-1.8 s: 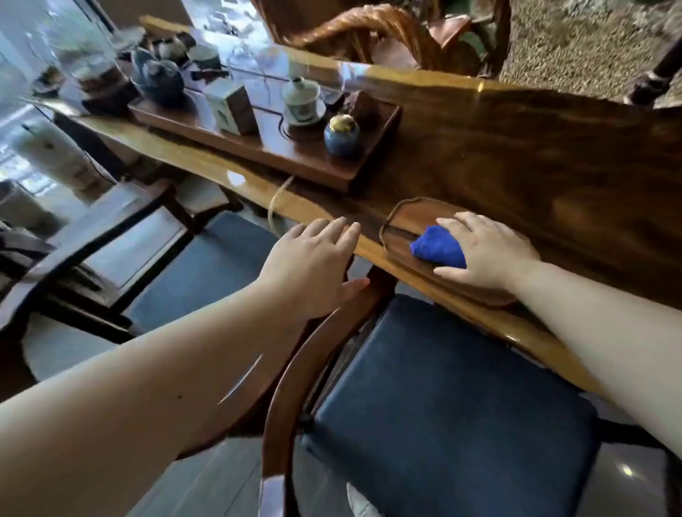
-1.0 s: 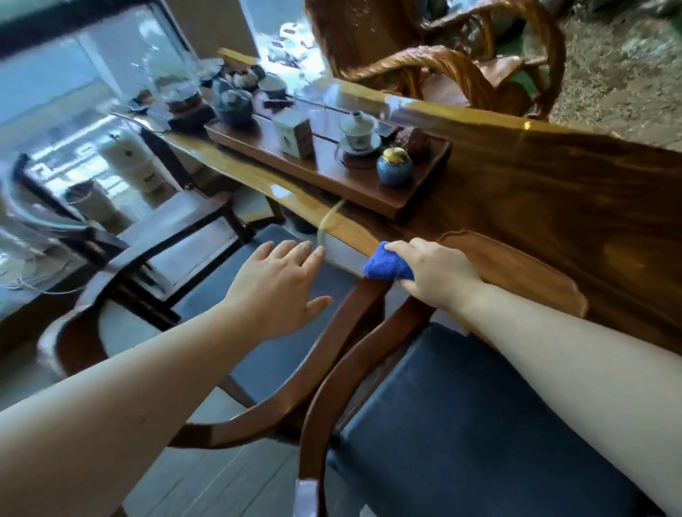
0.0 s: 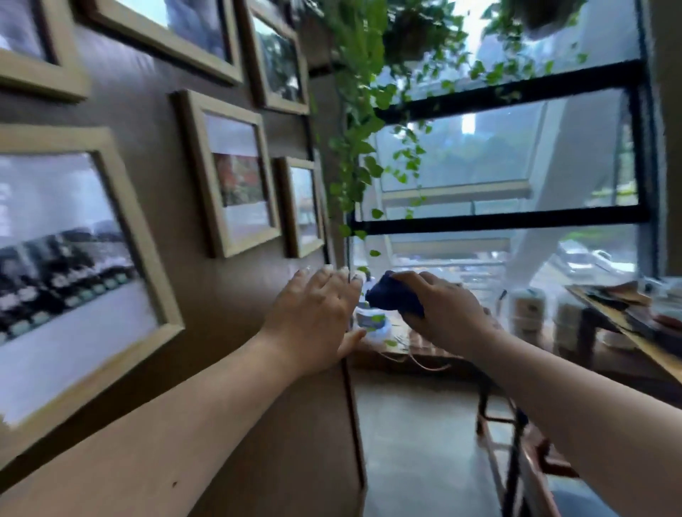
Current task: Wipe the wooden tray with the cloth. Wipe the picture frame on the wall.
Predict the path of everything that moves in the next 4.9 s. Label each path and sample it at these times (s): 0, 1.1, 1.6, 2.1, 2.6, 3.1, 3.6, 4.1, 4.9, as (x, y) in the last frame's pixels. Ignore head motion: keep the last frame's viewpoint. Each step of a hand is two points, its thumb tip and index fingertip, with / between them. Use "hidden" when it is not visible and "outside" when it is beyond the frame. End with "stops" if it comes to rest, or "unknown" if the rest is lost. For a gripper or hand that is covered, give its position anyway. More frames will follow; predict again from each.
blue cloth: (393, 295) (253, 144) (255, 169) (242, 200) (264, 222) (266, 199) (59, 199) (31, 205) (54, 261)
left hand: (360, 337)/(350, 280) (227, 185)/(209, 107) (225, 184)/(208, 107) (226, 185)/(209, 109) (225, 186)/(205, 111) (225, 191)/(207, 120) outside outside outside
right hand: (399, 309)/(393, 273) (252, 153)/(254, 137) (253, 177)/(252, 160) (247, 215)/(238, 195) (269, 233)/(257, 219) (270, 212)/(264, 189) (65, 226)/(52, 182) (47, 233)/(33, 195) (69, 289)/(55, 257)

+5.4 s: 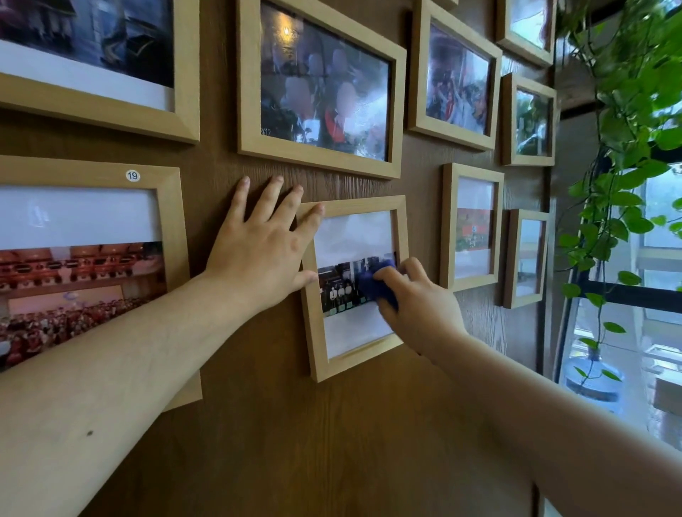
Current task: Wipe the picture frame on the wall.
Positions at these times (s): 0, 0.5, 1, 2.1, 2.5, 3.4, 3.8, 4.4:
blue cloth: (378, 284) (358, 338) (395, 269) (370, 71) (327, 83) (346, 118) (357, 134) (326, 60)
left hand: (323, 271)/(322, 196) (323, 272)/(321, 197) (323, 264)/(317, 195) (289, 138)/(257, 33) (288, 140)/(256, 34) (289, 141)/(257, 36) (291, 137)/(255, 38) (225, 84)/outside
right hand: (380, 297)/(379, 275) (366, 357)/(356, 335) (400, 288)/(397, 264) (366, 64)/(378, 52) (325, 97)/(329, 70) (344, 132)/(344, 101) (362, 159)/(357, 133) (325, 90)/(325, 49)

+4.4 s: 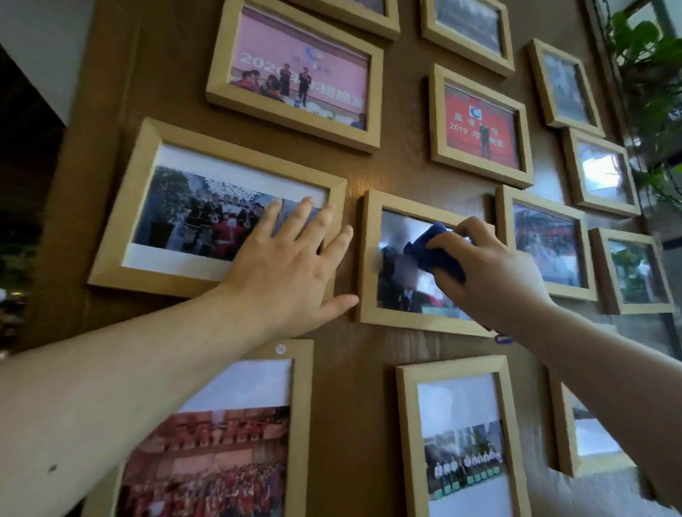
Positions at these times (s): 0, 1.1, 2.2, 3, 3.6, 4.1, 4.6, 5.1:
blue cloth: (435, 253) (238, 183) (206, 215) (236, 238) (238, 302) (197, 400) (182, 414) (231, 425)
left hand: (364, 287)/(350, 214) (161, 283)/(136, 173) (156, 289)/(140, 185) (159, 289)/(137, 186) (139, 369)/(131, 246) (126, 447)/(158, 328) (126, 424)/(160, 339) (129, 427)/(156, 343)
right hand: (434, 275)/(433, 244) (236, 194)/(241, 159) (206, 226)/(207, 189) (239, 255)/(242, 221) (234, 325)/(241, 288) (190, 430)/(202, 385) (172, 442)/(183, 400) (222, 449)/(234, 408)

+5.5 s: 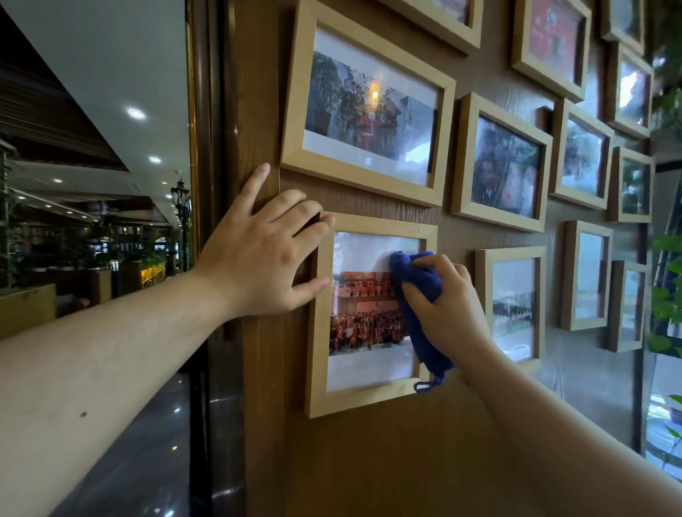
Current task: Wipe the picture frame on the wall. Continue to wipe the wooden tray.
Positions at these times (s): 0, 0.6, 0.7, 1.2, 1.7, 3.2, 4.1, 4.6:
blue cloth: (417, 288) (358, 290) (389, 292) (380, 327) (366, 369) outside hidden hidden
left hand: (325, 277)/(319, 220) (325, 280)/(323, 221) (327, 281)/(323, 222) (324, 280)/(323, 221) (324, 283)/(322, 222) outside unknown
right hand: (410, 280)/(414, 259) (356, 308)/(359, 278) (385, 306)/(390, 279) (382, 350)/(384, 321) (371, 393)/(362, 369) outside unknown

